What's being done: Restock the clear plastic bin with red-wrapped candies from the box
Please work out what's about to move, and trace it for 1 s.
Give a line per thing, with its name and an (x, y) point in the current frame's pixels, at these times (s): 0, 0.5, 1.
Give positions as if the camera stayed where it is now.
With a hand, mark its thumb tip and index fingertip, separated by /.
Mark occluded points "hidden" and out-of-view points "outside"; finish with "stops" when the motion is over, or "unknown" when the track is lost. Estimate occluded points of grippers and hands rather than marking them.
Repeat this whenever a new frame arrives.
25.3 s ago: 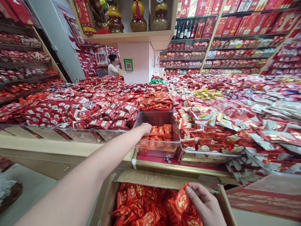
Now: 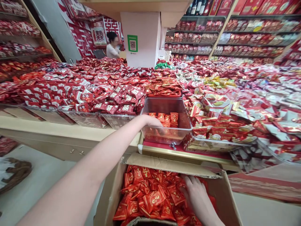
red-wrapped candy with gold lettering: hidden (179, 185) (178, 176)
right hand: (186, 186)/(181, 178) (184, 186)/(181, 189) (187, 172)/(185, 169)

